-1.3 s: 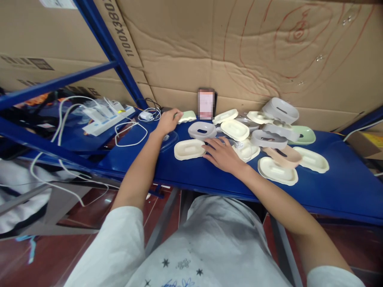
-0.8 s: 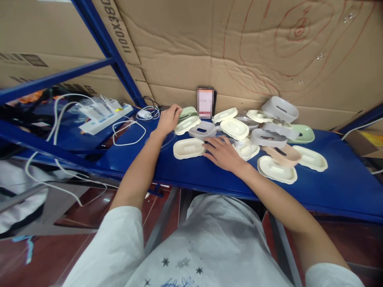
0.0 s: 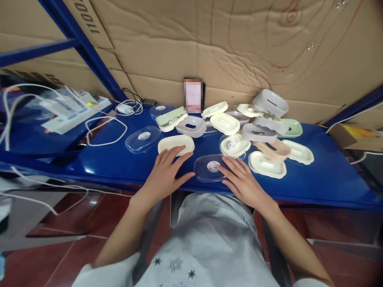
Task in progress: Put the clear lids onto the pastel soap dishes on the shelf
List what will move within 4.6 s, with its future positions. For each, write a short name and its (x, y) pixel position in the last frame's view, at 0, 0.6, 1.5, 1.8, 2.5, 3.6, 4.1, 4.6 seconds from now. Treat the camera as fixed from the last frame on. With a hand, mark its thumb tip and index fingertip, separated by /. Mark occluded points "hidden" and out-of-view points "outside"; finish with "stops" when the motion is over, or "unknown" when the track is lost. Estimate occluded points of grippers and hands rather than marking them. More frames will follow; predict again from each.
pink slotted soap dish insert: (272, 148) (272, 148) (260, 168) (230, 178) (226, 186) (213, 185) (111, 165) (112, 161)
clear lid with sticker: (232, 146) (232, 146) (232, 146) (232, 146) (241, 154) (212, 182) (108, 160) (110, 156)
clear lid with sticker: (211, 167) (201, 157) stops
cream soap dish base: (267, 164) (267, 163) (232, 182) (229, 192) hidden hidden hidden hidden
cream soap dish base: (236, 145) (236, 145) (236, 145) (236, 145) (236, 145) (236, 145) (234, 161) (233, 167)
left hand: (194, 174)/(195, 155) (196, 174)/(201, 166) (220, 194)/(228, 177) (221, 193)/(226, 181) (218, 200)/(220, 191) (202, 198)/(200, 172) (117, 174)/(88, 161) (162, 176)/(155, 161)
right hand: (225, 180)/(215, 165) (261, 181)/(262, 166) (271, 188)/(267, 178) (242, 199)/(233, 189) (238, 166)/(243, 154) (243, 185)/(239, 165) (233, 175)/(226, 165) (211, 143)/(204, 135)

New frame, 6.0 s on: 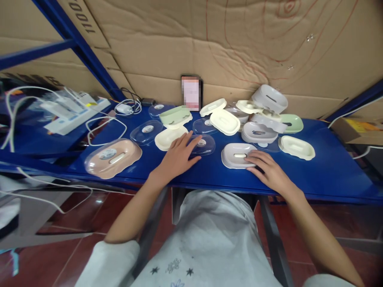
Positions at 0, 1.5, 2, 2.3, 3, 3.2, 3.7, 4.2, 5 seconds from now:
lavender slotted soap dish insert: (239, 155) (301, 150) (334, 158) (337, 159) stops
green slotted soap dish insert: (174, 115) (174, 115) (174, 115) (180, 117) (200, 158) (207, 161) (218, 157) (217, 160) (191, 157)
clear lid with sticker: (201, 144) (301, 146) (336, 154) (340, 156) stops
clear lid with sticker: (147, 131) (147, 131) (147, 131) (147, 131) (147, 131) (147, 131) (157, 128) (214, 156) (189, 152)
cream soap dish base: (170, 137) (177, 139) (195, 152) (195, 152) hidden hidden hidden hidden hidden
cream soap dish base: (178, 122) (178, 122) (178, 122) (178, 122) (178, 122) (178, 132) stops
left hand: (201, 157)/(203, 139) (186, 153)/(181, 140) (174, 139)/(174, 128) (177, 129)/(176, 123) (193, 167)/(195, 164) (182, 144)/(179, 132) (167, 137)/(164, 124) (213, 167)/(218, 158) (190, 164)/(192, 152)
right hand: (249, 171)/(243, 160) (290, 169)/(318, 151) (319, 163)/(354, 154) (262, 168)/(268, 150) (217, 169)/(209, 161) (224, 174)/(218, 165) (231, 172)/(225, 163) (229, 172)/(230, 151) (229, 175)/(226, 155)

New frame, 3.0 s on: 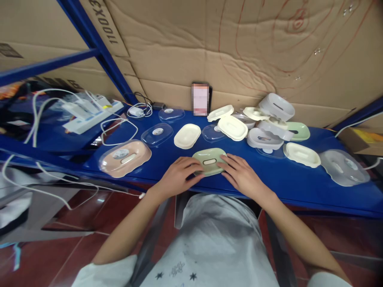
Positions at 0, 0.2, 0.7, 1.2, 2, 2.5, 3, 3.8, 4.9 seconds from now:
green slotted soap dish insert: (209, 161) (216, 164) (226, 160) (225, 164) (201, 159) (171, 125) (165, 130) stops
lavender slotted soap dish insert: (264, 140) (264, 140) (264, 140) (264, 140) (264, 140) (264, 140) (264, 140) (264, 140) (218, 159)
clear lid with sticker: (157, 133) (157, 133) (168, 131) (223, 160) (201, 154) (169, 123) (165, 125) stops
clear lid with sticker: (269, 151) (269, 151) (269, 151) (269, 151) (269, 151) (269, 151) (269, 151) (255, 150) (257, 152)
cream soap dish base: (233, 128) (233, 128) (233, 128) (233, 128) (233, 128) (233, 128) (232, 134) (228, 164) hidden
left hand: (200, 170)/(202, 166) (190, 147)/(188, 135) (175, 140)/(172, 126) (220, 170)/(226, 162) (198, 166)/(200, 155) (174, 135)/(172, 125) (214, 137)/(219, 129) (227, 169)/(229, 162) (209, 140)/(212, 136)
right hand: (224, 173)/(216, 164) (230, 178)/(224, 169) (237, 177)/(232, 167) (235, 176)/(237, 155) (235, 179)/(233, 160) (233, 176)/(228, 162) (237, 146)/(234, 146) (259, 159)/(254, 157) (227, 171)/(217, 164)

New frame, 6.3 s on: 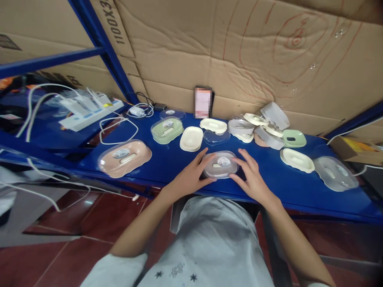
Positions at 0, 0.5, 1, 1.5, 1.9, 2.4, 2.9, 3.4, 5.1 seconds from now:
lavender slotted soap dish insert: (220, 166) (208, 169) (172, 158) stops
lavender slotted soap dish insert: (269, 138) (269, 138) (269, 138) (269, 138) (269, 138) (269, 137) (245, 154) (231, 166) (228, 138)
lavender slotted soap dish insert: hidden hidden hidden hidden hidden hidden hidden (278, 143) (283, 157)
clear lid with sticker: (222, 162) (209, 165) (172, 153) (176, 152) stops
clear lid with sticker: (217, 136) (217, 136) (215, 143) (216, 159) (210, 154) (212, 143) (212, 143) (212, 143) (229, 134)
cream soap dish base: (213, 125) (213, 125) (213, 125) (214, 127) (231, 145) (243, 161) (243, 161) hidden hidden
left hand: (215, 181)/(216, 156) (204, 181)/(205, 160) (186, 171)/(193, 160) (214, 168)/(216, 159) (211, 165)/(211, 158) (212, 168)/(222, 159) (224, 170)/(232, 155) (221, 178)/(225, 170) unknown
right hand: (231, 175)/(229, 160) (225, 171)/(217, 157) (213, 149)/(211, 141) (217, 141)/(216, 135) (236, 156)/(231, 153) (261, 141)/(263, 133) (247, 167)/(245, 158) (263, 161)/(263, 147) (231, 149)/(227, 139)

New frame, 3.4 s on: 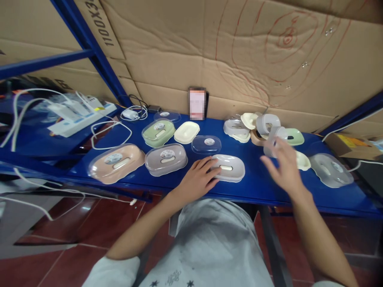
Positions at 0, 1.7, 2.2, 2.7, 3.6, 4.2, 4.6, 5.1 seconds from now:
pink slotted soap dish insert: (117, 164) (117, 164) (117, 164) (117, 164) (117, 164) (117, 164) (117, 164) (126, 161)
lavender slotted soap dish insert: (227, 167) (226, 139) (237, 141) stops
lavender slotted soap dish insert: (274, 142) (279, 156) (279, 156) (283, 154) (221, 170) (224, 165) stops
clear lid with sticker: (114, 159) (114, 159) (114, 159) (114, 159) (114, 159) (114, 159) (114, 159) (123, 158)
clear lid with sticker: (207, 143) (226, 135) (239, 136) stops
clear lid with sticker: (166, 116) hidden (175, 118) (175, 118) (180, 121) (184, 124) (223, 159) (224, 160)
cream soap dish base: (187, 132) (187, 132) (194, 136) (210, 126) hidden hidden hidden hidden
right hand: (260, 160)/(259, 147) (227, 149)/(223, 139) (229, 153)/(225, 152) (270, 160)/(273, 153) (226, 184)/(218, 177) (229, 182)/(223, 172) (231, 179)/(238, 159) (228, 179)/(226, 161)

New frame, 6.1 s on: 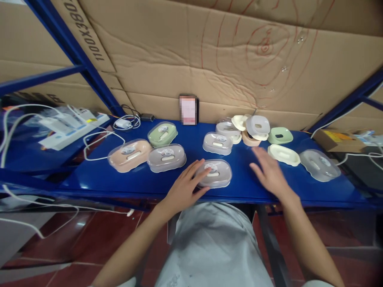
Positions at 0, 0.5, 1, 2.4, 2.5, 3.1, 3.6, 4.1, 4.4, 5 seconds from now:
lavender slotted soap dish insert: (214, 174) (201, 152) stops
lavender slotted soap dish insert: (258, 126) (258, 126) (258, 126) (258, 126) (258, 126) (256, 125) (273, 145) (270, 155) stops
green slotted soap dish insert: (280, 136) (281, 136) (268, 153) (222, 168) (218, 168) (219, 174) stops
clear lid with sticker: (214, 169) (200, 148) (197, 146) stops
cream soap dish base: (284, 155) (284, 155) (284, 155) (219, 180) (216, 180) hidden hidden hidden hidden hidden
left hand: (208, 186)/(212, 169) (199, 161)/(202, 147) (219, 177)/(224, 167) (216, 187)/(219, 170) (213, 187)/(214, 164) (213, 187)/(215, 176) (214, 189)/(215, 175) (213, 188)/(217, 172) (213, 187)/(217, 172) (213, 187)/(217, 165)
right hand: (251, 167)/(251, 149) (276, 148)/(273, 140) (267, 158)/(264, 154) (232, 183)/(226, 173) (227, 184)/(222, 174) (257, 136)/(257, 126) (272, 151)/(275, 148) (258, 126)/(257, 122) (253, 135)/(259, 118) (252, 139)/(255, 127)

